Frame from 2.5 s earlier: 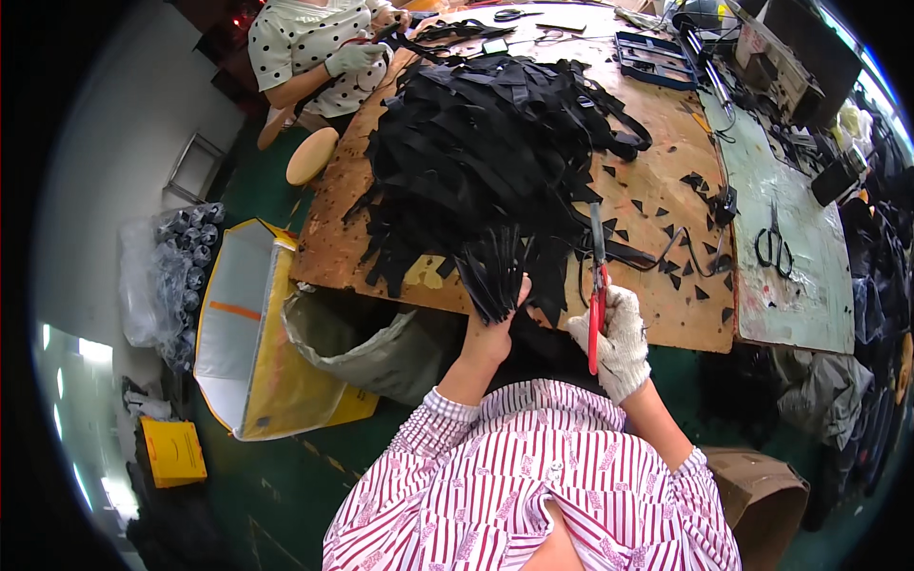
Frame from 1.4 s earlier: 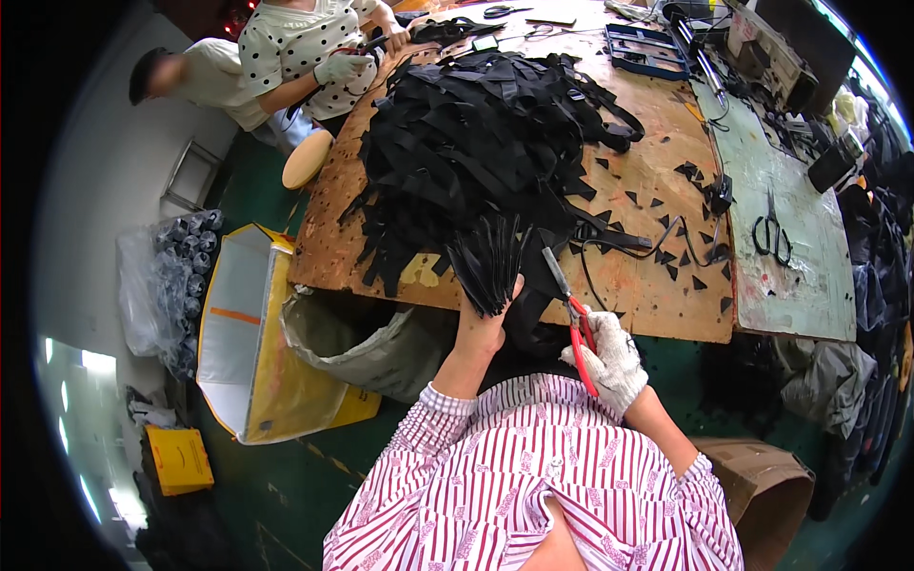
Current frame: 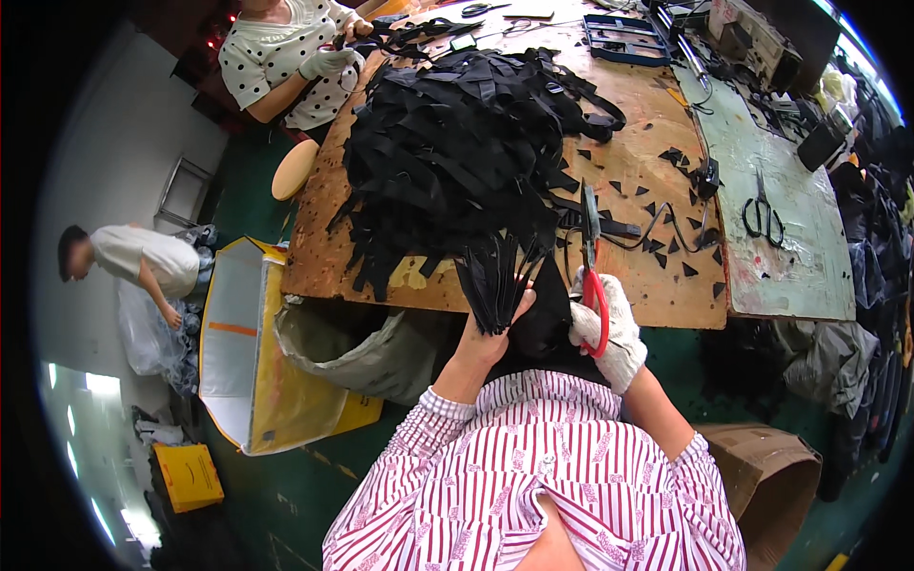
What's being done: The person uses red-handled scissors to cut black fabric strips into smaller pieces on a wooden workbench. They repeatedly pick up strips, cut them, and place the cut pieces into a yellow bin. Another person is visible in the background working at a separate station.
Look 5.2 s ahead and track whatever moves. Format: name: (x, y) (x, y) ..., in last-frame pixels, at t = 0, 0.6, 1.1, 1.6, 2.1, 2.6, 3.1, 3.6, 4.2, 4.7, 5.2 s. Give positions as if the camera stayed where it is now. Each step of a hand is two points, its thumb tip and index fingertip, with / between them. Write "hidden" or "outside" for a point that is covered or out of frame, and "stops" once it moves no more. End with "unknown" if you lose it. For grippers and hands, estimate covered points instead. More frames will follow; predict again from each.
red-handled scissors: (591, 268) (579, 243) (595, 241) (608, 239) (648, 265) (655, 270) (658, 274) (686, 277) (792, 254) (767, 200) (763, 202)
thick bundle of black straps: (494, 285) (521, 310) (547, 315) (494, 305) (278, 204) (232, 185) (210, 218) (247, 140) (350, 159) (431, 101) (457, 62)
left hand: (524, 301)/(521, 278) (543, 313)/(547, 288) (554, 337)/(557, 294) (486, 278)/(506, 270) (296, 183)/(304, 159) (249, 165)/(250, 146) (232, 184)/(247, 157) (237, 145)/(234, 126) (267, 76)/(281, 71) (381, 33)/(388, 50) (414, 32)/(418, 42)
right hand: (569, 307)/(585, 284) (558, 295)/(579, 266) (578, 295)/(591, 260) (583, 285)/(598, 256) (622, 296)/(638, 278) (627, 295)/(644, 281) (632, 300)/(647, 284) (650, 304)/(665, 291) (760, 259)/(777, 260) (757, 224)/(776, 220) (759, 229)/(779, 220)

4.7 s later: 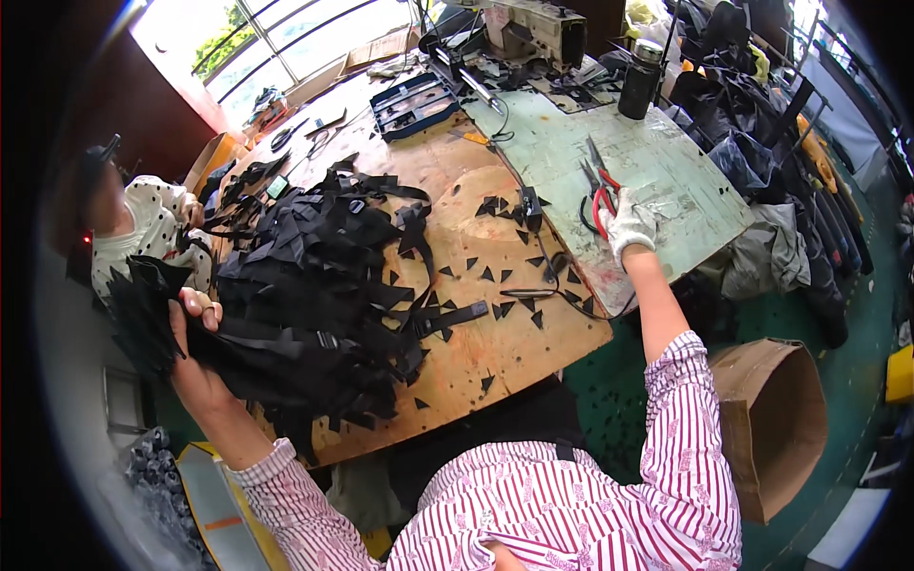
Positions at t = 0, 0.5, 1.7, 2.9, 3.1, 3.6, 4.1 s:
red-handled scissors: (604, 181) (602, 185) (574, 184) (723, 247) (706, 240) (635, 219) (490, 315)
thick bundle of black straps: (228, 350) (233, 300) (295, 79) (621, 202) (618, 199) (622, 185) (622, 185)
left hand: (173, 298)/(186, 307) (198, 267)/(205, 273) (288, 71)/(282, 82) (652, 146)/(642, 142) (633, 148)/(617, 127) (582, 176)/(584, 169) (396, 374)/(400, 355)
right hand: (605, 210)/(623, 194) (610, 213)/(627, 190) (542, 202)/(555, 195) (697, 251)/(705, 248) (681, 243)/(691, 242) (610, 239)/(620, 225) (475, 337)/(474, 296)

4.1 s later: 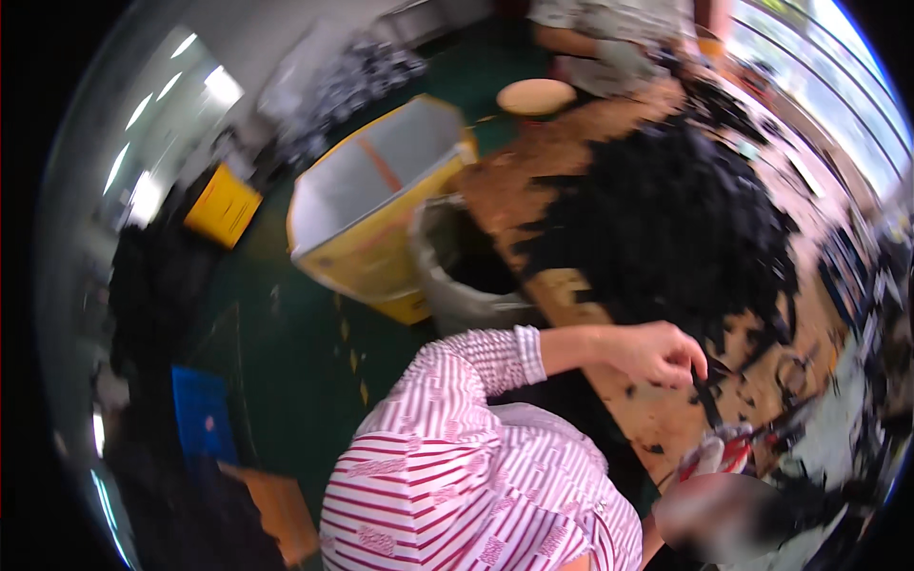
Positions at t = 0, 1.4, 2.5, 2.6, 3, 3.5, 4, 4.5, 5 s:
red-handled scissors: (731, 450) (703, 493) (699, 466) (699, 466) (697, 466) (693, 466) (671, 447) (659, 431) (654, 436)
small bunch of black straps: hidden hidden hidden hidden hidden (713, 314) (678, 353) (675, 377) (668, 402)
left hand: (688, 385)/(698, 380) (583, 452)/(584, 455) (682, 328)/(695, 328) (680, 323)/(693, 323) (670, 356)/(683, 359) (695, 329)/(712, 317) (688, 351)/(682, 361) (676, 368)/(671, 377) (670, 395)/(659, 404)
right hand: (716, 444)/(741, 428) (677, 493)/(681, 486) (669, 467)/(681, 462) (668, 467)/(680, 461) (664, 464)/(677, 460) (660, 466)/(674, 463) (631, 457)/(655, 455) (613, 455)/(658, 441) (611, 453)/(648, 444)

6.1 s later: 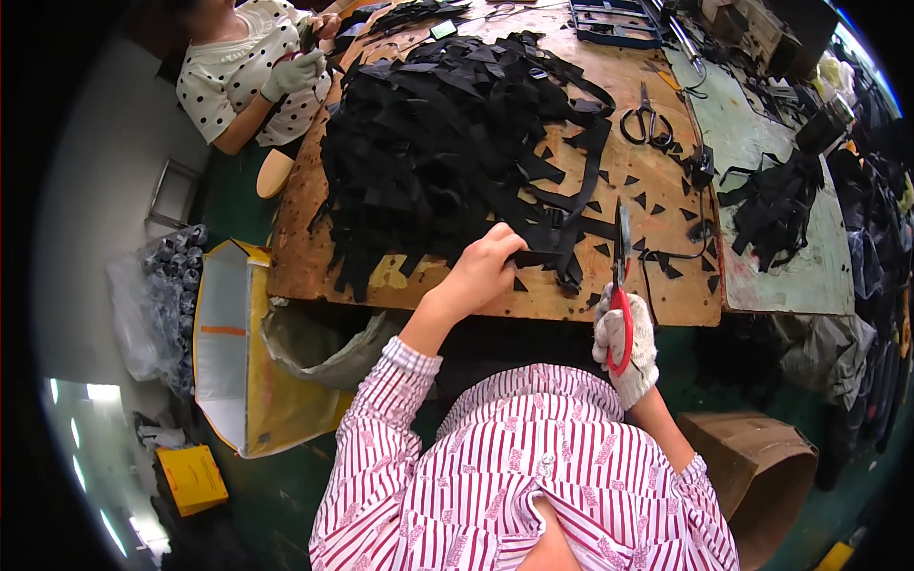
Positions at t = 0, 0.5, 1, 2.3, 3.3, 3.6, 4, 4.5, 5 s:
red-handled scissors: (618, 285) (623, 293) (626, 276) (633, 262) (572, 303) (572, 300) (572, 304) (585, 299) (637, 282)
small bunch of black straps: (531, 258) (539, 238) (501, 248) (556, 300) (504, 270) (523, 280) (528, 276) (536, 291) (477, 240)
left hand: (507, 262)/(523, 246) (515, 236)/(529, 219) (513, 249)/(511, 240) (532, 305)/(549, 274) (515, 256)/(520, 262) (532, 270)/(533, 273) (535, 271)/(532, 271) (538, 284)/(538, 284) (497, 226)/(490, 208)
right hand: (603, 310)/(604, 304) (609, 317)/(614, 308) (593, 313)/(615, 290) (598, 291)/(614, 277) (562, 360)/(589, 307) (560, 357)/(587, 304) (560, 356)/(585, 319) (574, 334)/(588, 315) (622, 311)/(624, 300)

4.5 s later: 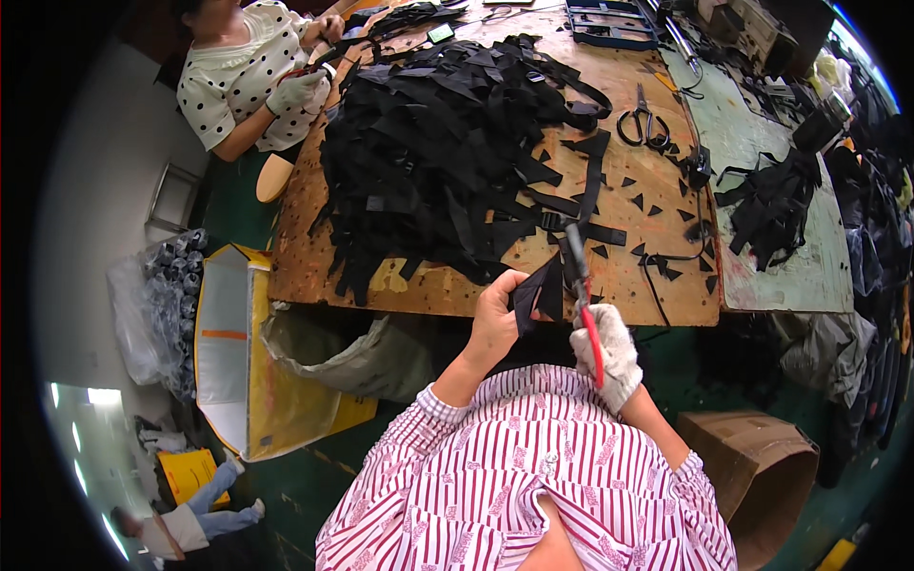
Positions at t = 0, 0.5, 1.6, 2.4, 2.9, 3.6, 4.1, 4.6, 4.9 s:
red-handled scissors: (584, 300) (635, 283) (643, 299) (594, 289) (592, 286) (611, 284) (631, 280) (629, 286) (628, 288)
small bunch of black straps: (536, 293) (477, 242) (572, 141) (527, 222) (542, 234) (574, 283) (502, 251) (344, 249) (349, 201)
left hand: (538, 285)/(537, 286) (496, 229)/(489, 211) (566, 145)/(566, 137) (557, 216)/(554, 218) (567, 228)/(560, 234) (576, 269)/(569, 269) (527, 254)/(537, 247) (411, 248)/(397, 218) (379, 176)/(386, 165)
right hand: (574, 335)/(587, 316) (621, 312)/(623, 301) (625, 322)/(635, 315) (579, 333)/(606, 297) (577, 331)/(602, 301) (596, 313)/(604, 300) (619, 301)/(620, 289) (616, 305)/(619, 297) (615, 308)/(617, 297)

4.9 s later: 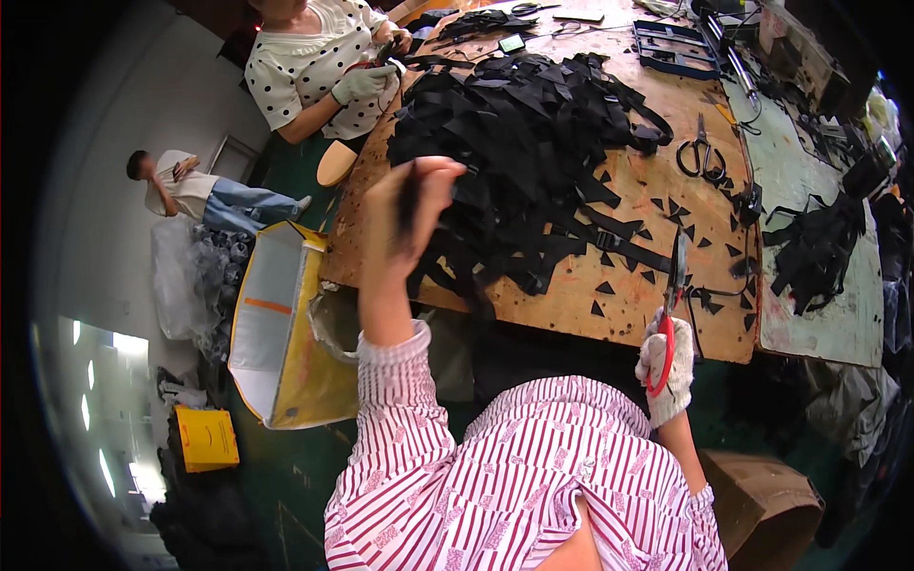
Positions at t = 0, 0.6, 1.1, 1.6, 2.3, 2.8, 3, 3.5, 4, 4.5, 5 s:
red-handled scissors: (667, 314) (640, 306) (632, 315) (619, 315) (625, 314) (626, 326) (625, 330) (657, 316) (657, 317) (650, 319) (607, 316)
small bunch of black straps: (408, 204) (505, 185) (515, 237) (552, 258) (576, 282) (582, 297) (580, 295) (539, 296) (392, 231) (553, 231) (516, 246)
left hand: (439, 184)/(446, 174) (503, 178)/(509, 162) (540, 225)/(528, 225) (578, 252)/(579, 261) (599, 274)/(593, 288) (603, 285)/(594, 299) (603, 290)/(595, 302) (549, 293)/(537, 263) (410, 217)/(404, 205) (536, 225)/(546, 214) (546, 245)/(543, 248)
right hand: (652, 333)/(655, 322) (625, 330)/(638, 322) (609, 346)/(629, 329) (603, 362)/(629, 331) (606, 357)/(632, 328) (609, 357)/(626, 338) (614, 355)/(624, 343) (644, 336)/(645, 329) (642, 337)/(643, 333) (635, 345)/(642, 339) (592, 360)/(617, 330)

